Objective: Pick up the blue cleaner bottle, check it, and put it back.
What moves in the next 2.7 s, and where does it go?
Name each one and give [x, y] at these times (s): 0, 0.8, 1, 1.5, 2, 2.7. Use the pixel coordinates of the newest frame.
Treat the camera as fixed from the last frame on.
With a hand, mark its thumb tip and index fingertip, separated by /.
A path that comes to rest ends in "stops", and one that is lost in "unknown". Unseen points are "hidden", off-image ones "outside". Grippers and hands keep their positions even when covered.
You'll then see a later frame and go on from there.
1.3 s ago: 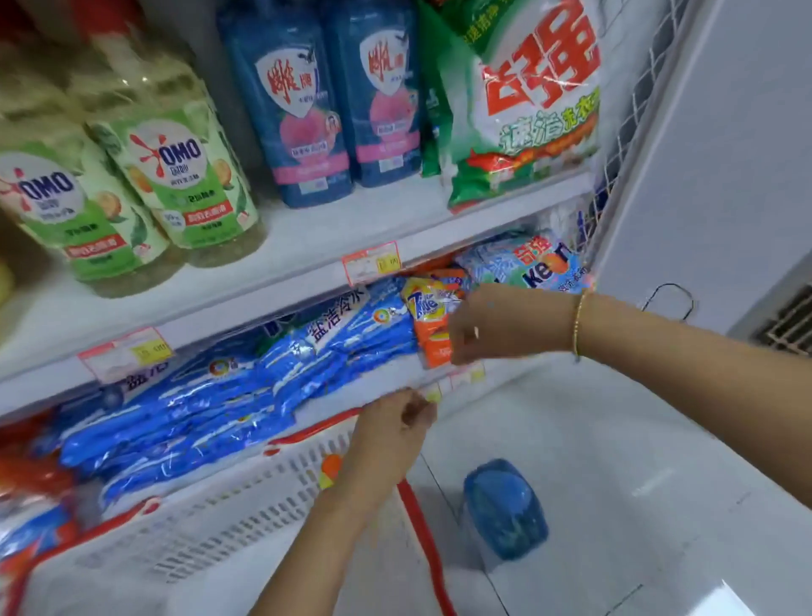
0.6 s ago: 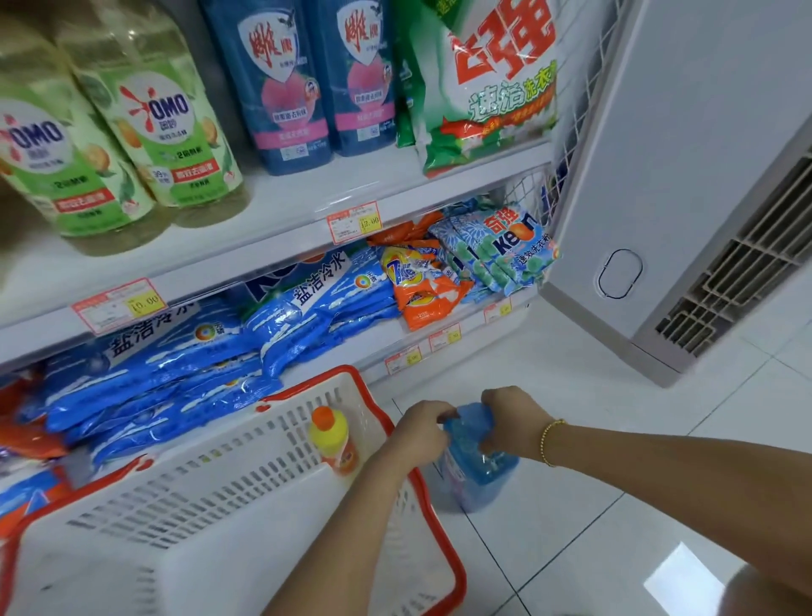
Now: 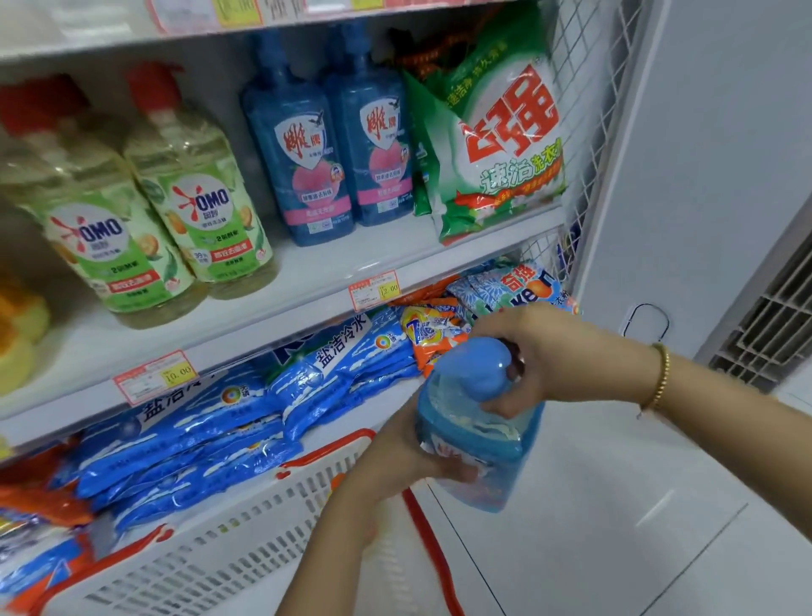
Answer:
blue pump bottle of cleaner: [477, 429] [382, 138] [382, 162] [360, 167] [320, 176] [314, 177]
left hand: [472, 479]/[459, 401] [389, 204]/[342, 114] [396, 197]/[342, 118] [386, 164]/[342, 121] [327, 163]/[284, 154] [342, 218]/[307, 204]
right hand: [483, 407]/[487, 368] [409, 191]/[428, 116] [429, 223]/[416, 174] [432, 242]/[428, 215] [362, 225]/[376, 184] [347, 231]/[363, 188]

